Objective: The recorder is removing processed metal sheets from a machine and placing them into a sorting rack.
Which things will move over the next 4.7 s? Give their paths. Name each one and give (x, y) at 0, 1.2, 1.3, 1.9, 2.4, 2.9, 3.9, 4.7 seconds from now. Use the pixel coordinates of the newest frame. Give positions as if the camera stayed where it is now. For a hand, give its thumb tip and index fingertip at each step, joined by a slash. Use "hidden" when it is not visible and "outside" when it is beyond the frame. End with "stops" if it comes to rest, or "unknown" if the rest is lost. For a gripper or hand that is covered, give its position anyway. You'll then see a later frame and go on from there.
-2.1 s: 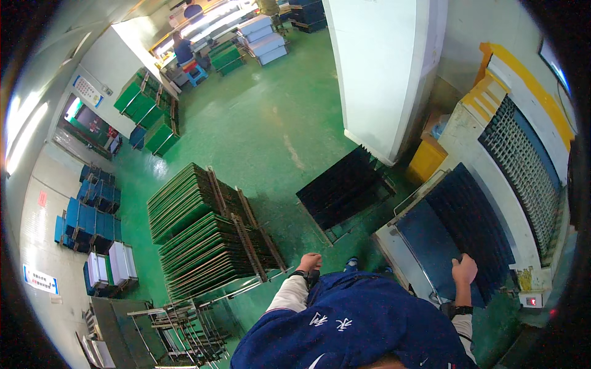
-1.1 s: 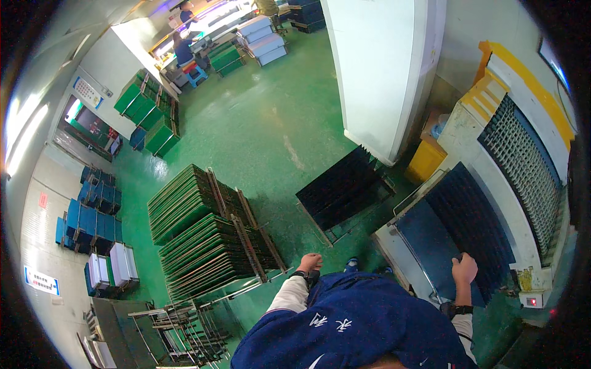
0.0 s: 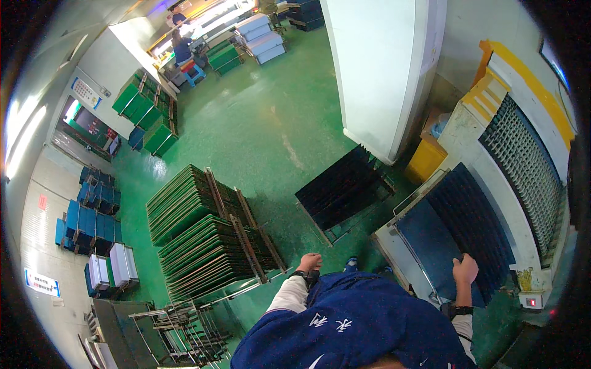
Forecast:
blue metal sheet: (429, 245) (429, 245) (429, 245) (429, 245) (429, 245) (429, 245) (538, 220) (540, 174)
left hand: (320, 255)/(321, 255) (322, 256)/(322, 255) (321, 256)/(322, 255) (321, 256)/(322, 256) (321, 257)/(322, 256) (321, 257)/(322, 257) (343, 253)/(344, 252) (324, 269)/(322, 266)
right hand: (457, 262)/(465, 257) (458, 262)/(466, 256) (458, 262)/(466, 257) (458, 261)/(465, 258) (457, 263)/(465, 258) (456, 263)/(464, 258) (541, 285)/(548, 275) (535, 193)/(532, 192)

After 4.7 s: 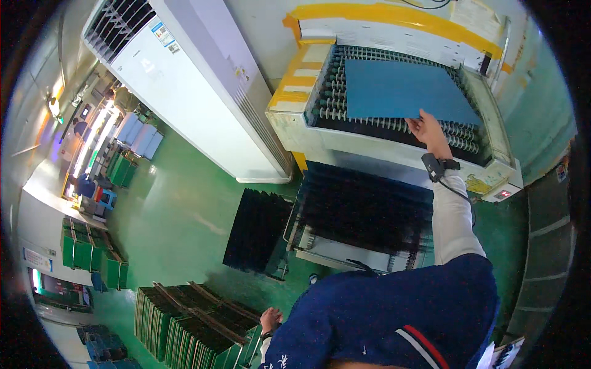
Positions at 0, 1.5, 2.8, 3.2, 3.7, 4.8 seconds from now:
blue metal sheet: (408, 90) (387, 67) stops
blue metal sheet: hidden hidden (353, 171) (408, 114) (405, 128) (396, 110)
left hand: (274, 311)/(273, 308) (278, 307)/(280, 306) (269, 303)/(269, 300) (270, 292)/(272, 290) (276, 286)/(276, 285) (276, 286)/(277, 286)
right hand: (417, 110)/(414, 112) (375, 112)/(374, 106) (408, 150)/(420, 145) (468, 138)/(471, 129) (428, 161)/(427, 163) (410, 149)/(409, 153)

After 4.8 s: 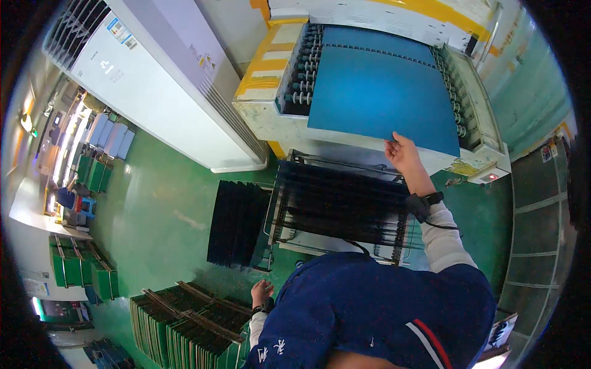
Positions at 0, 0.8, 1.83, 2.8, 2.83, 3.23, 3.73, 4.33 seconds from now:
blue metal sheet: (384, 96) (349, 115) stops
left hand: (263, 280)/(264, 280) (265, 284)/(265, 281) (261, 295)/(263, 293) stops
right hand: (395, 133)/(394, 137) (366, 176)/(370, 179) (365, 176)/(378, 176) stops

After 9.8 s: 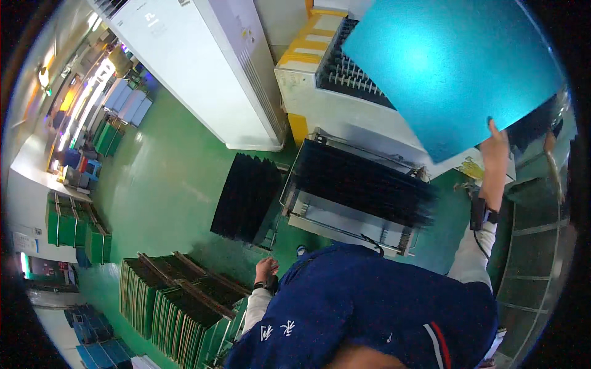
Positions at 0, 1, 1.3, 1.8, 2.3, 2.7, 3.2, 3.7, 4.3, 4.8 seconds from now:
blue metal sheet: (452, 66) (406, 100) (417, 106) (416, 95) (412, 90) (413, 91) (411, 87) (393, 84) stops
left hand: (271, 261)/(271, 258) (276, 276)/(273, 275) (269, 272)/(266, 269) (269, 267)/(267, 264) (266, 271)/(264, 268) (267, 269)/(265, 266) (265, 272)/(265, 271) (267, 275)/(268, 274) (274, 275)/(275, 275) (283, 299)/(286, 298)
right hand: (482, 130)/(483, 115) (412, 134)/(410, 136) (405, 140)/(403, 144) (402, 123)/(401, 125) (399, 116)/(397, 117) (399, 118)/(395, 122) (397, 112)/(391, 119) (377, 142)/(381, 151) (379, 160)/(385, 160) (384, 158)/(392, 157)

